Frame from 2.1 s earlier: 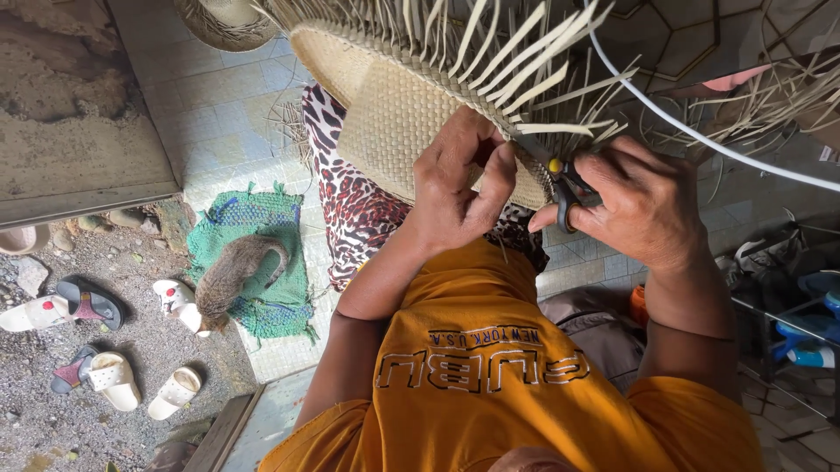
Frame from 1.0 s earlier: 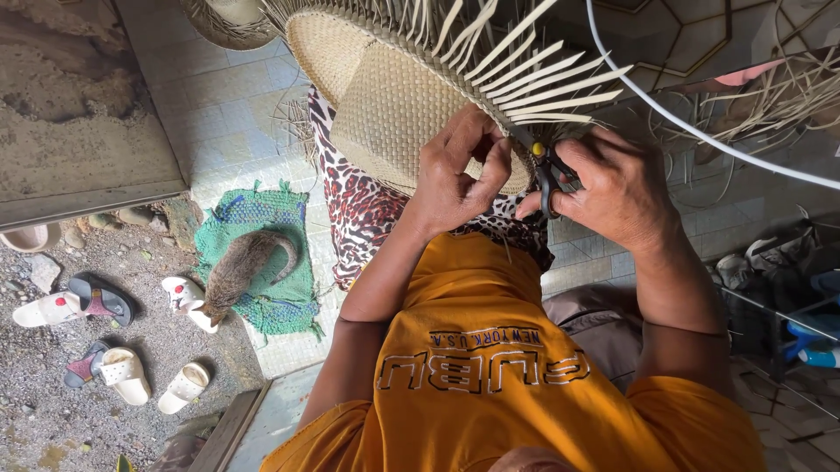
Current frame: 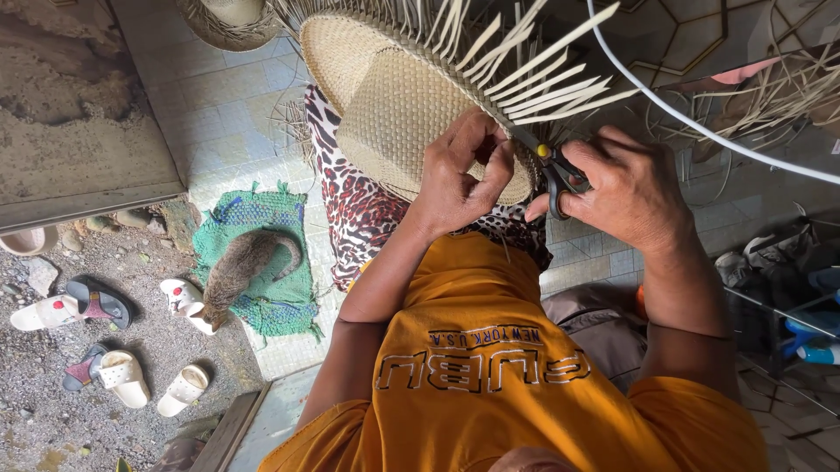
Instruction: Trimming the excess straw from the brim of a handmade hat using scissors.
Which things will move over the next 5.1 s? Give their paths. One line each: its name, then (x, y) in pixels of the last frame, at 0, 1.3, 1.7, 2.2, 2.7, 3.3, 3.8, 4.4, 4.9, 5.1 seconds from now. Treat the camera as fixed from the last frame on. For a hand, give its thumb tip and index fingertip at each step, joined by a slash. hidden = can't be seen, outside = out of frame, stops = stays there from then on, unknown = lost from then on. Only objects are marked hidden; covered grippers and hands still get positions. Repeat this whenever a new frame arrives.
woven straw hat with fringed brim: (404, 101) (411, 106) (414, 106) (416, 108) (417, 111) (420, 114) stops
left hand: (506, 144)/(507, 146) (511, 154)/(515, 148) (515, 161)/(519, 155) (512, 148)/(510, 149) (512, 156)/(511, 156) (512, 150)/(512, 151) (513, 157)/(515, 154) (516, 152)/(515, 152) (517, 159)/(519, 156) (516, 162)/(519, 156)
right hand: (525, 207)/(571, 165) (534, 201)/(580, 168) (538, 200)/(579, 164) (535, 205)/(579, 168) (538, 207)/(583, 172) (538, 204)/(581, 172) (536, 204)/(577, 167) (541, 212)/(581, 164) (544, 212)/(590, 172) (557, 201)/(590, 172)

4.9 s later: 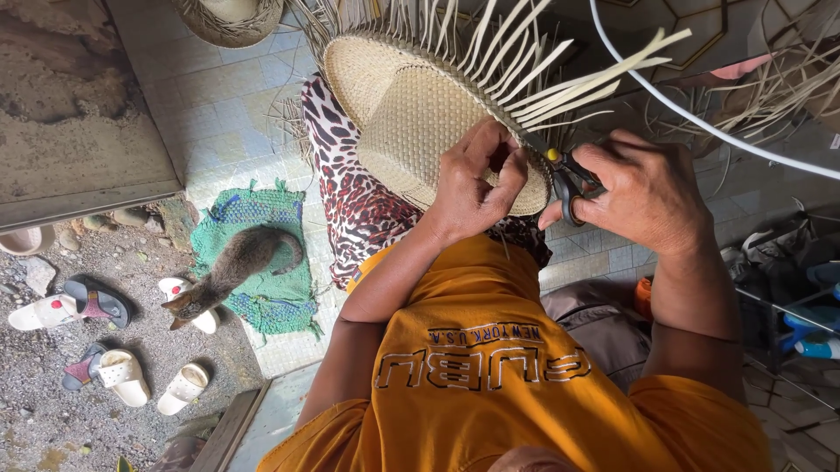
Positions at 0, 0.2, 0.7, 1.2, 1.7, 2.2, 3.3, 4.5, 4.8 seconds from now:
woven straw hat with fringed brim: (423, 115) (422, 116) (424, 118) (427, 121) (427, 122) (429, 123) (432, 128) (437, 131) (437, 134)
right hand: (542, 210)/(588, 169) (555, 199)/(588, 169) (543, 214)/(586, 169) (545, 212)/(585, 170) (543, 215)/(589, 173) (543, 216)/(583, 165) (544, 216)/(587, 166) (563, 206)/(593, 166) (554, 220)/(598, 173)

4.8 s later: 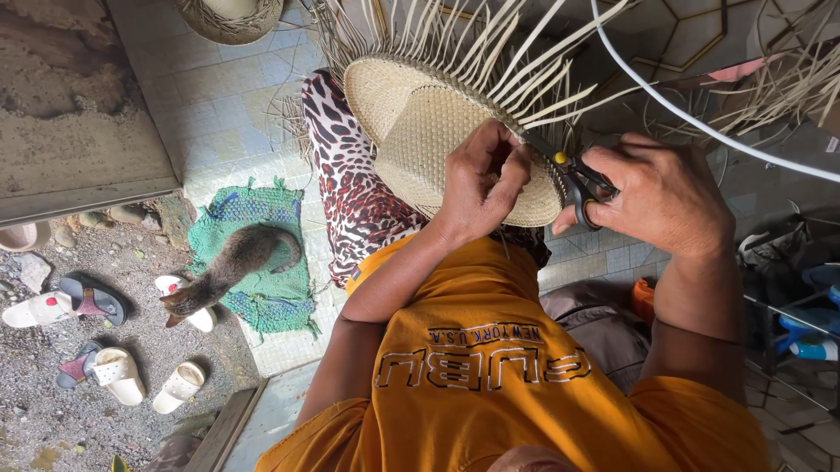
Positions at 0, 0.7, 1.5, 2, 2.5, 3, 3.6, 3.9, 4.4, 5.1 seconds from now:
woven straw hat with fringed brim: (438, 134) (442, 135) (444, 138) (444, 140) (446, 142) (448, 144) (450, 149) (449, 149) (450, 150) (390, 136)
black scissors with yellow pivot: (567, 165) (568, 164) (570, 165) (569, 164) (569, 166) (570, 166) (568, 169) (568, 168) (570, 166) (524, 182)
left hand: (522, 152)/(519, 157) (527, 163)/(526, 163) (523, 164)/(525, 161) (530, 160)/(524, 164) (523, 169)/(525, 166) (528, 173)/(528, 172) (527, 162)/(524, 168) (524, 165)/(522, 168) (526, 170)/(524, 172) (458, 152)/(473, 175)
right hand: (554, 219)/(599, 173) (559, 216)/(601, 173) (559, 221)/(602, 176) (563, 218)/(596, 171) (562, 225)/(607, 175) (563, 226)/(607, 176) (564, 230)/(607, 178) (565, 225)/(605, 178) (565, 226)/(610, 176) (506, 236)/(551, 193)

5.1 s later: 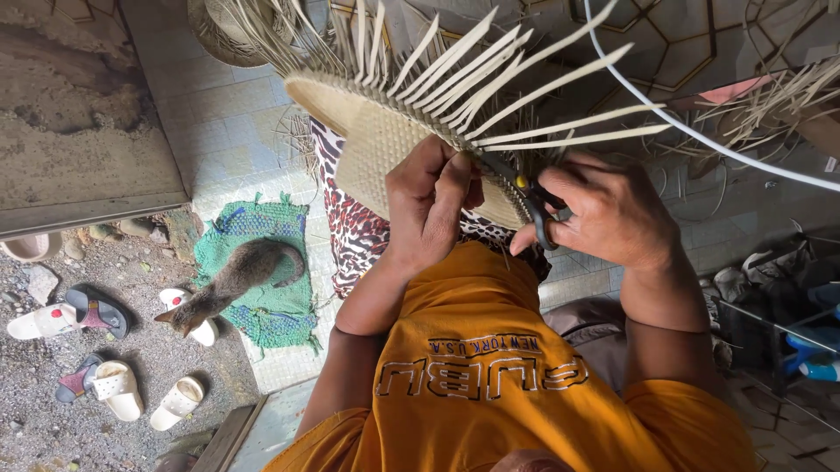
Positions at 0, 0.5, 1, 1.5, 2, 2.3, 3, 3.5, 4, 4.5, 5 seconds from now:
woven straw hat with fringed brim: (398, 142) (361, 67) (368, 71) (378, 70) (386, 72) (389, 70) (393, 71) (394, 68) (398, 70) stops
black scissors with yellow pivot: (525, 189) (478, 151) (494, 140) (502, 141) (507, 143) (511, 145) (515, 150) (519, 148) stops
left hand: (463, 157)/(476, 180) (432, 112)/(443, 133) (455, 117)/(466, 130) (462, 121)/(472, 112) (473, 124)/(478, 133) (472, 121)/(475, 128) (479, 133)/(483, 137) (480, 127)/(482, 128) (484, 129)/(488, 134) (488, 128)/(491, 130) (481, 124)/(487, 129)
right hand: (507, 241)/(551, 200) (445, 203)/(481, 158) (459, 182)/(497, 127) (477, 173)/(518, 143) (477, 187)/(526, 159) (482, 186)/(527, 157) (482, 192)/(530, 162) (488, 189)/(536, 163) (493, 189)/(541, 161) (493, 185)/(542, 159) (493, 184)/(543, 143)

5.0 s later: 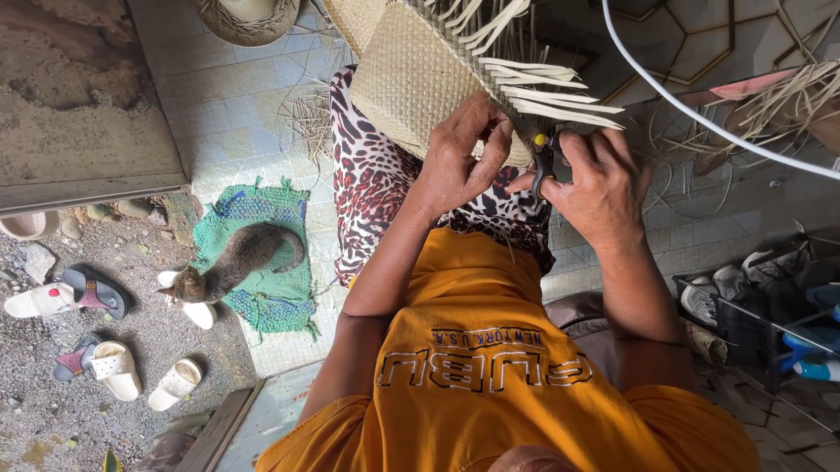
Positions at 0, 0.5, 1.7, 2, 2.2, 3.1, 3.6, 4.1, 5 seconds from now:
woven straw hat with fringed brim: (421, 67) (427, 73) (435, 78) (438, 79) (438, 80) (444, 81) (450, 82) (452, 85) (459, 85)
black scissors with yellow pivot: (542, 147) (545, 152) (551, 155) (554, 154) (556, 154) (560, 153) (560, 155) (563, 159) (565, 161)
left hand: (502, 121)/(508, 127) (511, 131)/(513, 136) (514, 134)/(518, 133) (516, 138)/(521, 136) (516, 139)/(521, 137) (524, 142)/(526, 140) (522, 133)/(524, 134) (522, 136)/(525, 138) (527, 133)/(530, 138)
right hand: (508, 183)/(562, 144) (505, 182)/(565, 158) (511, 185)/(567, 165) (514, 184)/(569, 163) (517, 185)/(573, 162) (527, 188)/(581, 162) (531, 188)/(583, 162) (535, 190)/(588, 167) (533, 195)/(589, 166)

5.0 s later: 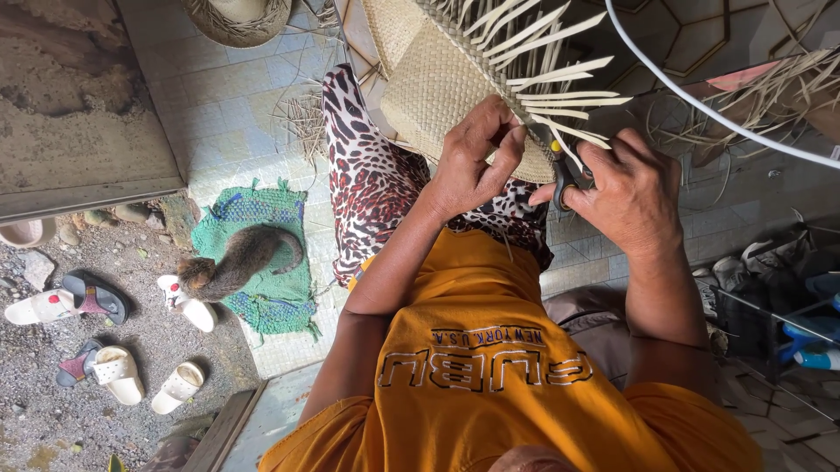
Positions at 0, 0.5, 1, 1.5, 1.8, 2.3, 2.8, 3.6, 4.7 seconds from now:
woven straw hat with fringed brim: (448, 81) (452, 83) (452, 82) (456, 83) (458, 84) (460, 84) (464, 87) (467, 91) (471, 99)
black scissors with yellow pivot: (559, 155) (561, 154) (562, 153) (565, 153) (566, 151) (568, 153) (570, 157) (573, 156) (577, 161)
left hand: (518, 128)/(522, 134) (522, 133)/(527, 139) (524, 133)/(525, 132) (525, 140)/(530, 139) (528, 145)/(532, 145) (531, 137)/(530, 136) (533, 153)/(533, 142) (522, 145)/(534, 141) (537, 142)/(537, 145)
right hand: (527, 190)/(583, 159) (531, 191)/(589, 162) (537, 189)/(595, 164) (540, 191)/(596, 164) (540, 193)/(600, 161) (545, 191)/(601, 163) (544, 195)/(599, 161) (548, 197)/(605, 166) (551, 202)/(615, 172)

